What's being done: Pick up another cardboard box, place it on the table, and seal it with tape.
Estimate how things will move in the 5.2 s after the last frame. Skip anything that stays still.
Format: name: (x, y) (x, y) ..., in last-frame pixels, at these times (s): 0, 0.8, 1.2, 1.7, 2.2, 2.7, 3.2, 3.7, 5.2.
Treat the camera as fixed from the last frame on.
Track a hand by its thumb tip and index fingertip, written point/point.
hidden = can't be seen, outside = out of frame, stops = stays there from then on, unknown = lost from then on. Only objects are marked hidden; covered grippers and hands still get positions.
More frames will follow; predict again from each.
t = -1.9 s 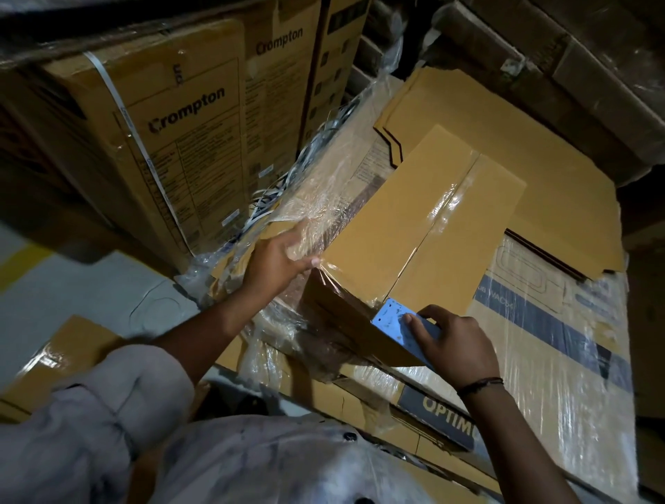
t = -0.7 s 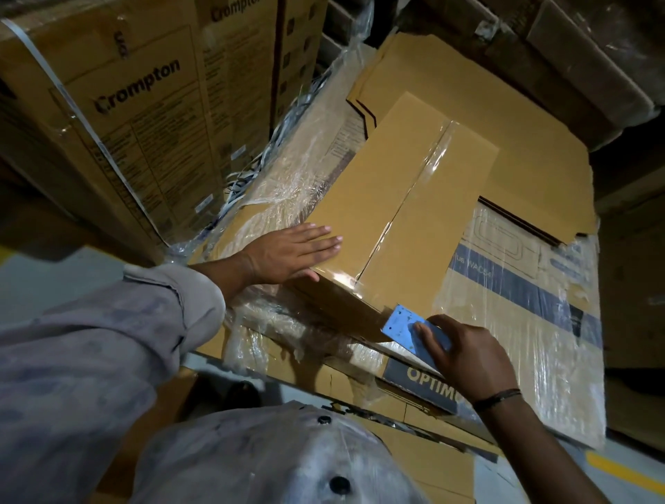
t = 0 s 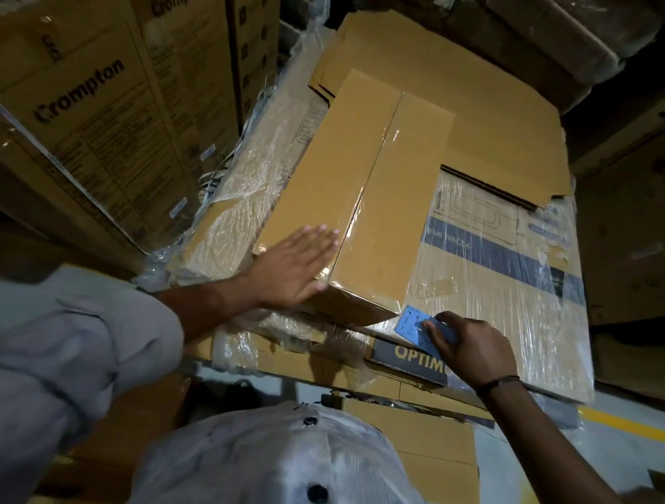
brown cardboard box: (366, 192) (363, 190) (361, 188) (346, 195) (288, 197) (292, 198) (326, 200) (349, 204) (341, 204)
blue tape dispenser: (422, 329) (445, 326) (445, 325) (437, 311) (444, 314) (448, 317) (448, 317) (448, 317) (441, 316)
left hand: (327, 279)/(334, 237) (425, 311)/(419, 265) (427, 308)/(422, 265) (338, 333)/(356, 286) (147, 269)/(144, 215) (314, 250)/(264, 258) (278, 191)/(263, 176) (285, 215)/(265, 200) (283, 218)/(261, 208)
right hand: (427, 323)/(436, 323) (445, 315)/(456, 318) (446, 316)/(453, 322) (438, 310)/(445, 315) (435, 321)/(444, 319) (434, 193)/(446, 174) (386, 286)/(413, 280) (308, 210)/(344, 191) (436, 331)/(452, 326)

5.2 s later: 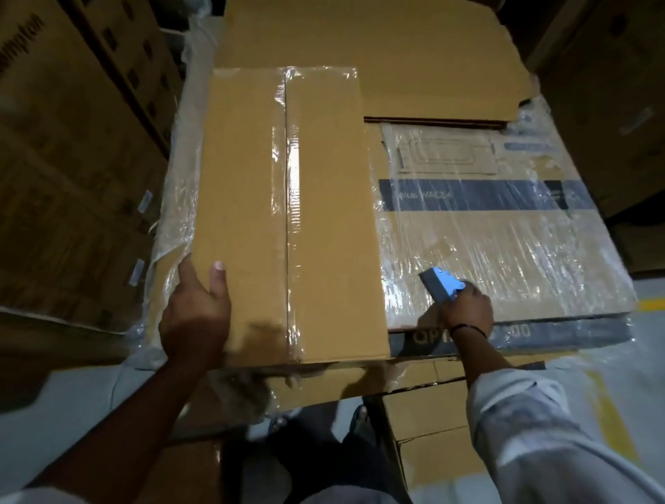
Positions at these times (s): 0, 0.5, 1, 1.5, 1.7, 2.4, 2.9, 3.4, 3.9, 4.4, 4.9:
blue tape dispenser: (447, 288) (446, 290) (461, 312) (314, 475) outside outside (345, 441) (341, 426) (351, 398) (346, 393) (351, 392)
left hand: (216, 264)/(190, 259) (216, 264)/(189, 258) (285, 315)/(287, 264) (268, 447)/(280, 421) (241, 476)/(257, 412) (203, 440)/(182, 394) (141, 391)/(92, 338) (170, 365)/(116, 325) (184, 361)/(129, 323) (170, 362)/(74, 324) (268, 359)/(257, 304)
right hand: (448, 304)/(464, 292) (449, 309)/(452, 301) (479, 342)/(475, 326) (355, 482)/(356, 437) outside/(329, 460) (268, 492)/(286, 475) (380, 412)/(377, 405) (368, 403)/(379, 391) (375, 381)/(381, 376) (369, 375)/(377, 373) (373, 375)/(381, 369)

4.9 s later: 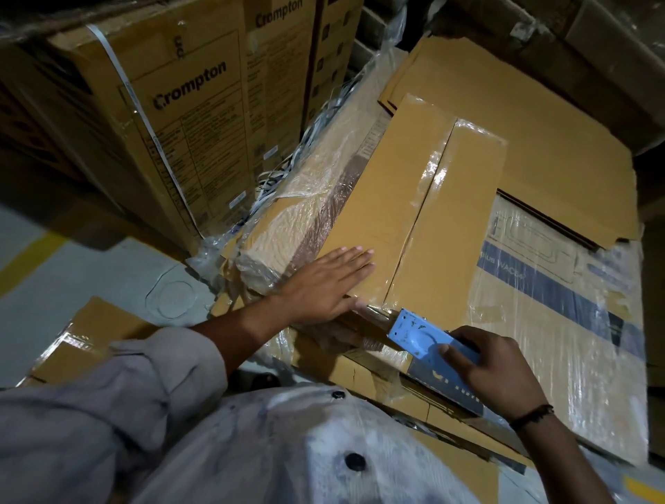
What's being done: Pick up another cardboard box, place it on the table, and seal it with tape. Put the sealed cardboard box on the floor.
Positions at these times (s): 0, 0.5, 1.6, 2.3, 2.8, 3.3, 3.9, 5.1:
blue tape dispenser: (428, 343) (435, 348) (492, 379) (473, 361) (474, 359) (512, 370) (494, 334) (480, 322)
left hand: (364, 298)/(373, 259) (358, 308)/(361, 253) (357, 306)/(360, 257) (434, 343)/(440, 287) (451, 349)/(459, 302) (452, 342)/(460, 299) (465, 346)/(474, 298) (353, 254)/(314, 257)
right hand: (440, 346)/(445, 347) (451, 352)/(453, 356) (507, 382)/(503, 384) (482, 364)/(493, 377) (473, 376)/(487, 380) (461, 340)/(464, 337) (493, 347)/(493, 356) (439, 283)/(425, 287)

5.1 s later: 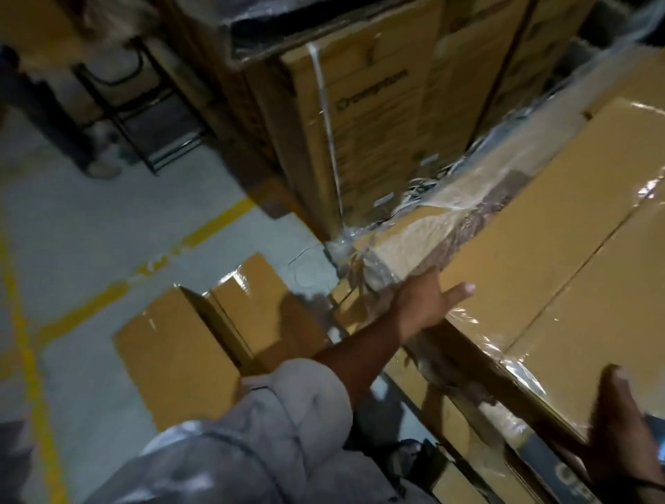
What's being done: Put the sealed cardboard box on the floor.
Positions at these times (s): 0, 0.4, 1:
brown cardboard box: (577, 275) (389, 257) (227, 306)
left hand: (481, 281)/(437, 273) (312, 341)/(304, 329) (230, 386)/(237, 386)

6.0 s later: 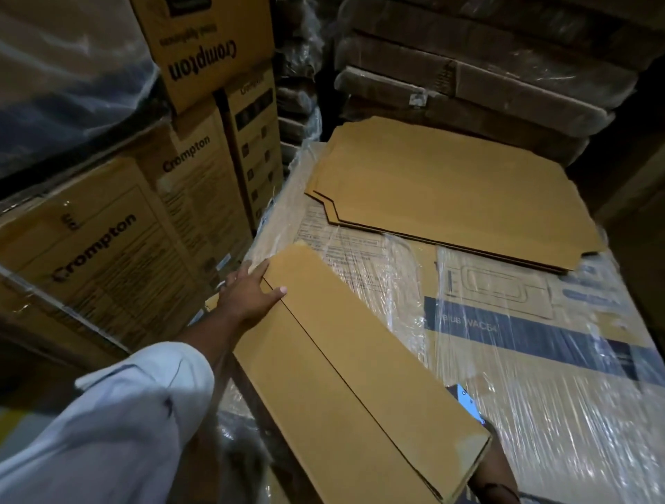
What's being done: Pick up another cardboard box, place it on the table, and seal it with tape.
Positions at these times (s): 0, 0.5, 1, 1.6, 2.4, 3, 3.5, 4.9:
blue tape dispenser: hidden hidden (534, 341) (310, 451) (313, 458) (309, 468) (290, 458) (301, 424)
brown cardboard box: hidden hidden (365, 417) (355, 464) (343, 481) (343, 481) (343, 481) (365, 441)

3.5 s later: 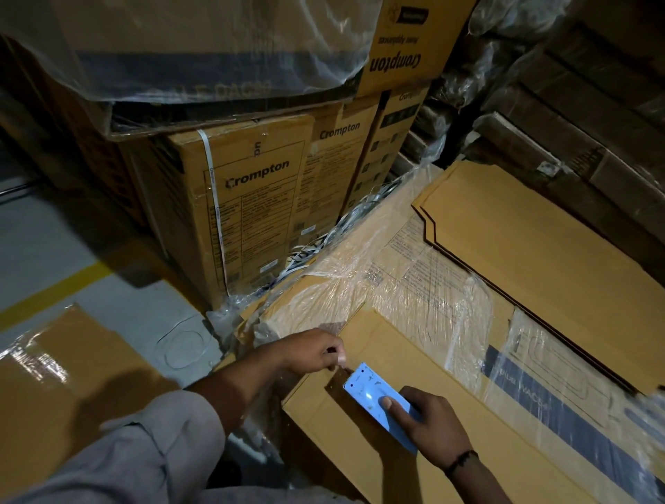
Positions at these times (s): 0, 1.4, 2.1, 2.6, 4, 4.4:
blue tape dispenser: (381, 403) (388, 385) (393, 354) (403, 337) outside outside
brown cardboard box: (421, 436) (430, 427) (427, 427) (416, 431) (407, 423) (408, 417)
left hand: (345, 359)/(343, 363) (328, 341)/(302, 326) (369, 291)/(360, 303) (398, 279)/(384, 289) (404, 281)/(383, 289) (405, 281)/(384, 291)
right hand: (386, 397)/(412, 419) (391, 373)/(414, 398) (396, 345)/(414, 374) (409, 327)/(407, 354) outside outside

